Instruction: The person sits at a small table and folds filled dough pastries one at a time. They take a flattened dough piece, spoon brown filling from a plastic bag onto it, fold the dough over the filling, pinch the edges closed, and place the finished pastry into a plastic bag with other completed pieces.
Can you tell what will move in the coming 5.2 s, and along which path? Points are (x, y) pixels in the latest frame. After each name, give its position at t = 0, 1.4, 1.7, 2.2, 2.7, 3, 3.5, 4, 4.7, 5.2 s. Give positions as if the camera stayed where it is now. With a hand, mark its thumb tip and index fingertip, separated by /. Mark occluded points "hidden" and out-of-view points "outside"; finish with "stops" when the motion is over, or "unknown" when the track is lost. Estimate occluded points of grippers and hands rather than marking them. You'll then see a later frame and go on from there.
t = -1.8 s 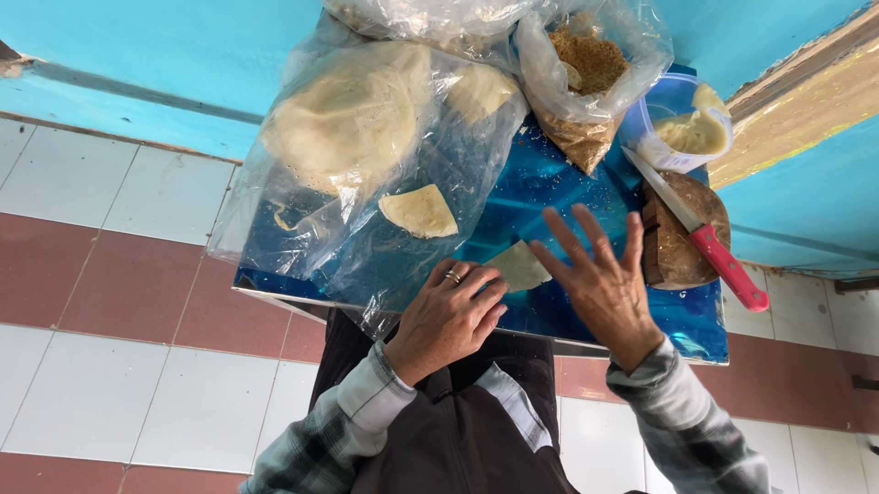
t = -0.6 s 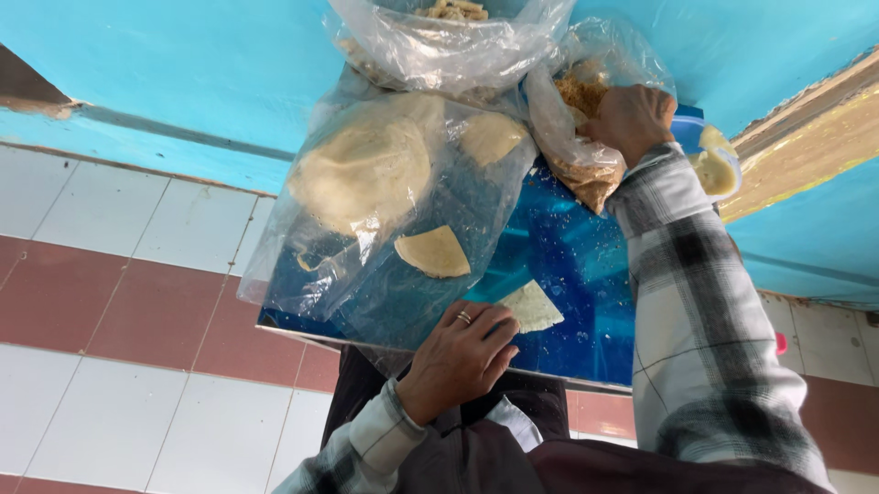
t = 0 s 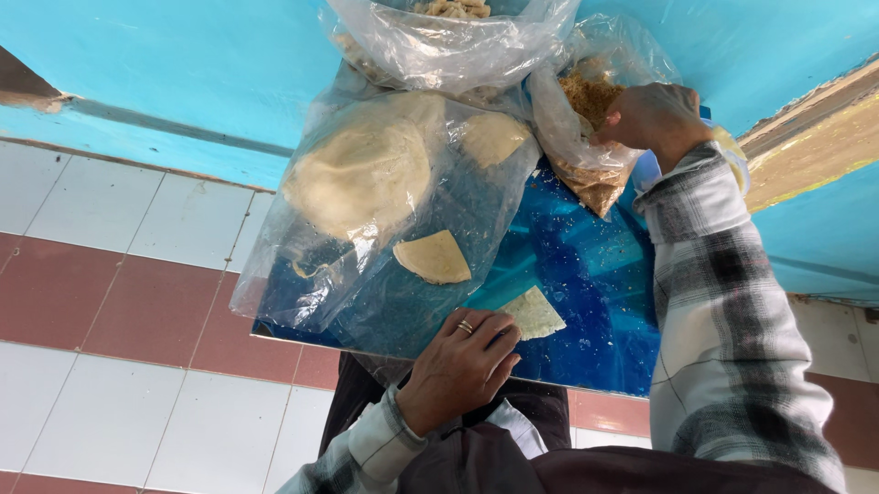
thin dough wrapper (pastry): (533, 316) (533, 316) (533, 316) (533, 316) (532, 289) (523, 291) (522, 305) (527, 333) (532, 324) (534, 315)
small clear plastic spoon: hidden (607, 95) (634, 109) (630, 131) (548, 284) (539, 292) (536, 314) (644, 215) (616, 132) (616, 132)
left hand: (514, 362)/(515, 336) (523, 374)/(524, 347) (522, 364)/(524, 341) (512, 340)/(515, 319) (510, 297)/(515, 269) (512, 297)/(515, 265) (507, 316)/(508, 293) (497, 346)/(493, 327) (512, 328)/(499, 322) (518, 323)/(509, 310)
right hand: (594, 145)/(611, 133) (628, 91)/(625, 91) (651, 105)/(649, 108) (662, 139)/(653, 141) (571, 288)/(569, 281) (562, 297)/(556, 289) (563, 323)/(554, 309) (687, 235)/(683, 223) (557, 332)/(567, 327) (549, 323)/(563, 310)

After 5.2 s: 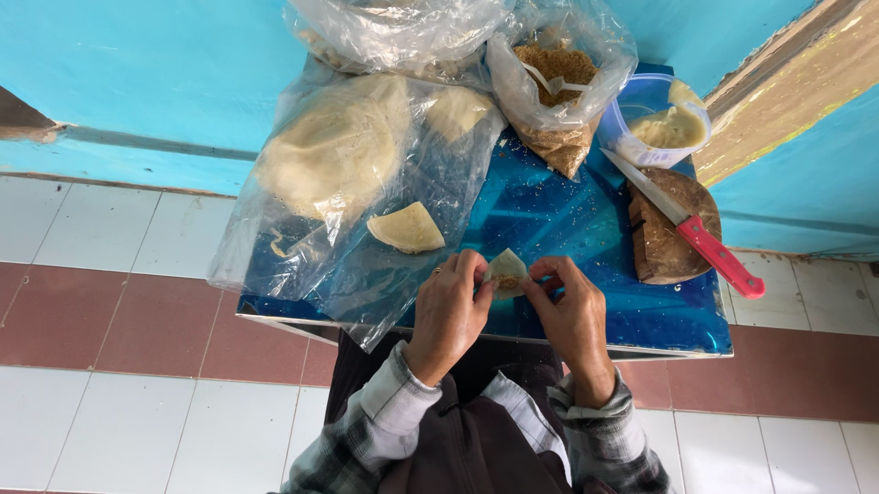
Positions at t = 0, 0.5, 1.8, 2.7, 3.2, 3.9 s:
thin dough wrapper (pastry): (507, 274) (503, 269) (496, 261) (498, 257) (502, 254) (504, 254)
left hand: (492, 283)/(480, 270) (493, 295)/(499, 258) (492, 290)/(494, 266) (490, 252)/(486, 248) (493, 269)/(492, 260) (493, 269)/(500, 258)
right hand: (524, 281)/(537, 267) (516, 290)/(527, 266) (508, 274)/(505, 262) (505, 259)/(508, 249) stops

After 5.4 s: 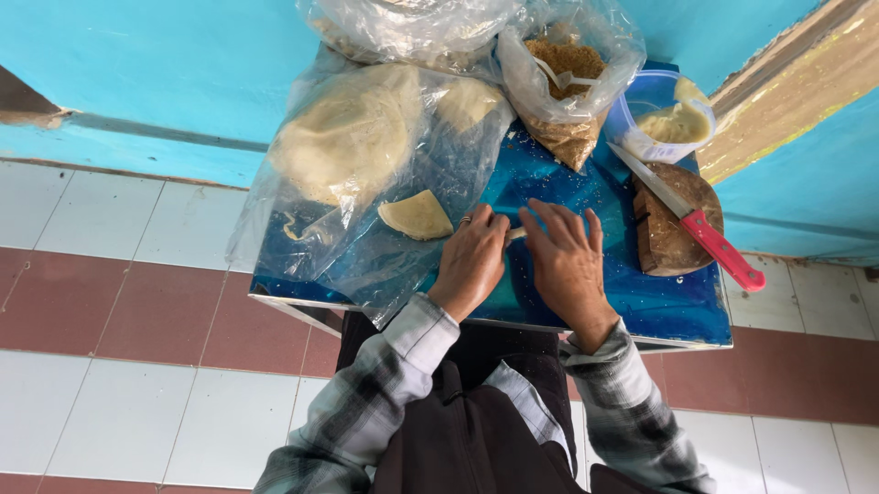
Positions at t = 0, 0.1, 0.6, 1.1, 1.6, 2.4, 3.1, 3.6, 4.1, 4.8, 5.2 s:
thin dough wrapper (pastry): (515, 235) (516, 232) (496, 182) hidden hidden hidden hidden hidden hidden hidden hidden
thin dough wrapper (pastry): hidden hidden hidden hidden (405, 203) (406, 192) (551, 185) (519, 251) stops
left hand: (505, 239)/(502, 231) (506, 236)/(501, 233) (476, 191)/(472, 177) (408, 79)/(411, 71) (412, 249)/(416, 225) (422, 243)/(418, 206) (411, 236)/(412, 209) (511, 294)/(514, 265) (513, 300)/(517, 272) stops
right hand: (535, 244)/(525, 212) (534, 243)/(534, 209) (565, 262)/(568, 237) (540, 268)/(542, 247) (423, 209)/(423, 200) (429, 191)/(431, 186) (558, 201)/(554, 194) (636, 157)/(652, 130) (650, 126)/(664, 115) (571, 255)/(535, 230) (577, 255)/(535, 232)

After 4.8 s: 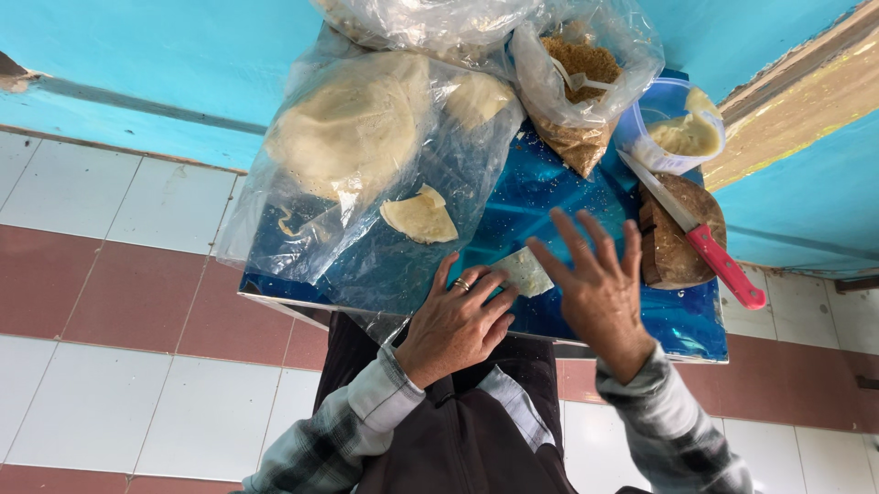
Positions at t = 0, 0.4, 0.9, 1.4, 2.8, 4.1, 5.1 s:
small clear plastic spoon: (588, 82) (588, 82) (588, 82) hidden (542, 280) (614, 191) (565, 75)
left hand: (509, 320)/(512, 292) (510, 322)/(513, 294) (510, 328)/(514, 298) (507, 331)/(512, 299) (501, 285)/(508, 251) (496, 290)/(502, 273) (499, 300)/(504, 279)
right hand: (568, 274)/(533, 248) (573, 274)/(533, 250) (599, 289)/(565, 280) (601, 87)/(610, 87) (568, 284)/(565, 280) (650, 214)/(643, 220) (594, 64)/(591, 74)

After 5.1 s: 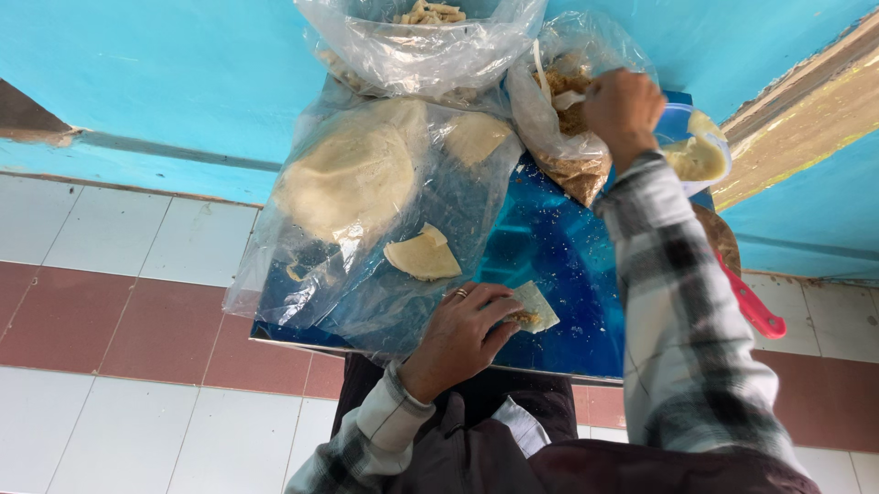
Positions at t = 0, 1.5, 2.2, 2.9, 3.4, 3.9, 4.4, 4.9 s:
small clear plastic spoon: (573, 99) (625, 178) (549, 310) (621, 157) (595, 88) stops
left hand: (516, 329)/(520, 307) (506, 310)/(509, 293) (523, 305)/(525, 274) (519, 321)/(521, 306) (498, 316)/(490, 309) (509, 311)/(503, 305) (512, 332)/(518, 318) (508, 311)/(516, 301)
right hand: (601, 87)/(598, 96) (645, 179)/(636, 179) (573, 309)/(570, 303) (653, 179)/(644, 182) (570, 308)/(580, 301) (547, 319)/(559, 311) (534, 341)/(538, 314) (526, 317)/(528, 307)

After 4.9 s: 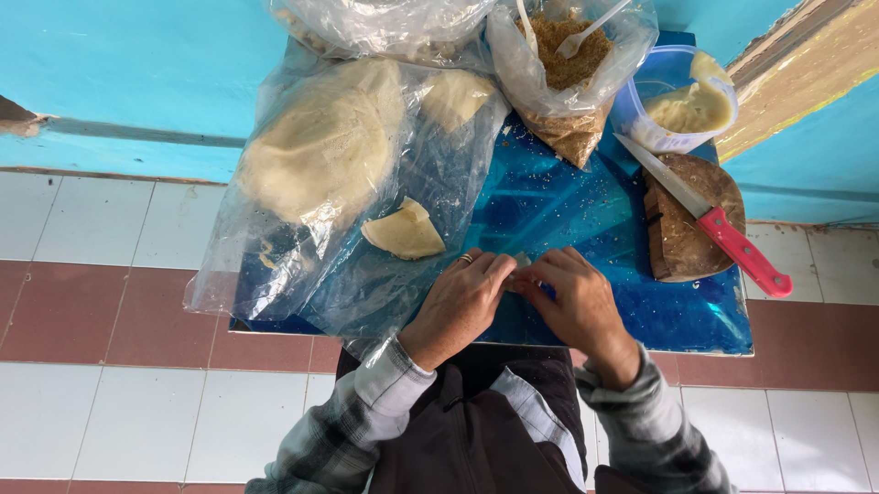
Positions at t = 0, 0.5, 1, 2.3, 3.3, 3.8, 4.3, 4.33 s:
thin dough wrapper (pastry): (518, 270) (515, 270) (513, 269) (514, 262) (515, 279) (465, 291) hidden hidden
left hand: (502, 282)/(510, 271) (504, 273)/(501, 263) (499, 277)/(496, 274) (505, 266)/(505, 255) (503, 280)/(493, 280) (451, 285)/(440, 296) (386, 270)/(379, 285) (385, 271)/(378, 285)
right hand: (521, 287)/(522, 277) (520, 297)/(521, 283) (515, 285)/(522, 273) (529, 269)/(531, 260) (513, 303)/(514, 266) (469, 292)/(467, 275) unknown

